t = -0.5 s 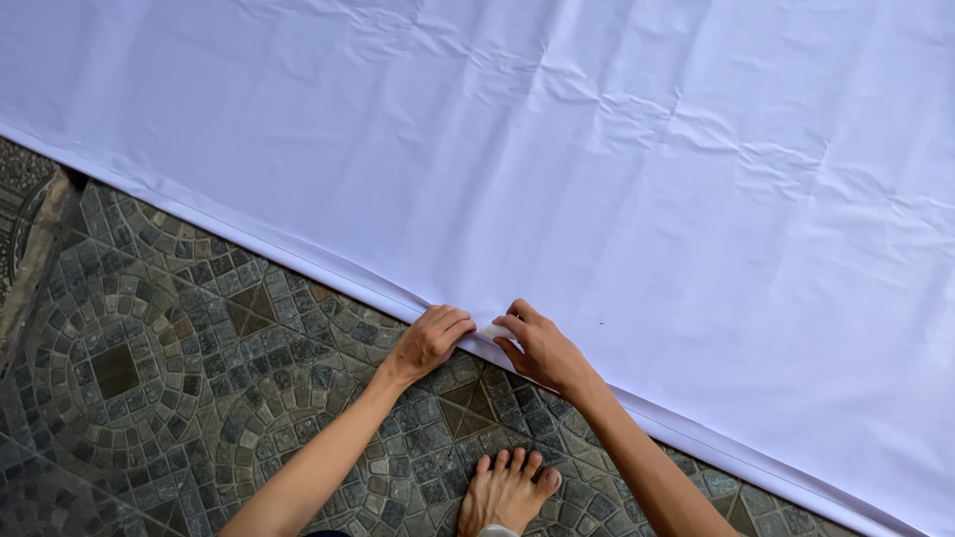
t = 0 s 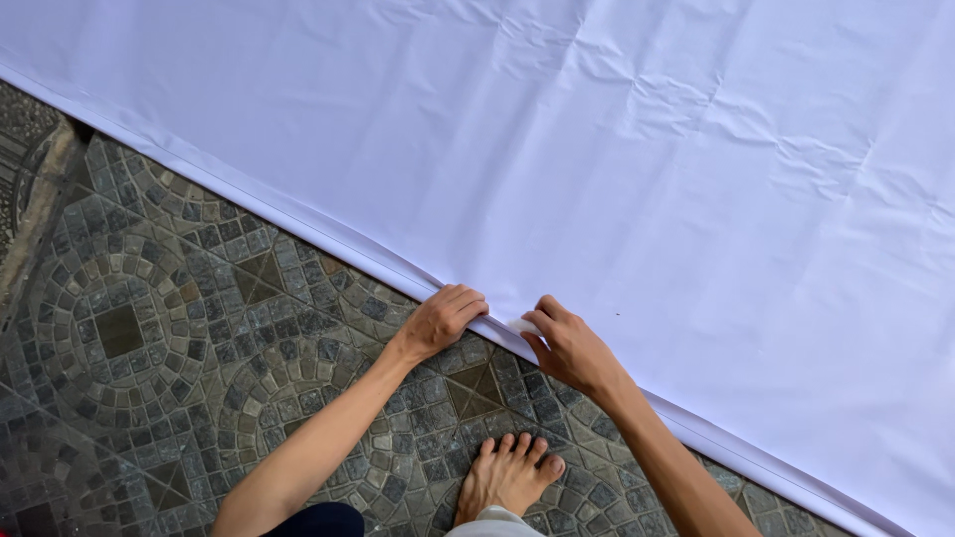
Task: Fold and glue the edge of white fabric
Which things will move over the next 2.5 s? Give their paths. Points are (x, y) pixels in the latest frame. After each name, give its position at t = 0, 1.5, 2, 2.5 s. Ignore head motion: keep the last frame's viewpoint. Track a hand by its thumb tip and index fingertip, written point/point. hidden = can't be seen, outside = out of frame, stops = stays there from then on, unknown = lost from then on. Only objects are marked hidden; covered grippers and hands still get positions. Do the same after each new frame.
large white fabric sheet: (582, 179) (702, 240) (776, 246) (831, 255)
small white glue applicator: (524, 327) (827, 494) outside outside
left hand: (486, 317)/(485, 321) (493, 316)/(497, 311) (699, 441)/(694, 434) (757, 457)/(750, 455)
right hand: (530, 344)/(526, 332) (835, 519)/(834, 536) outside outside

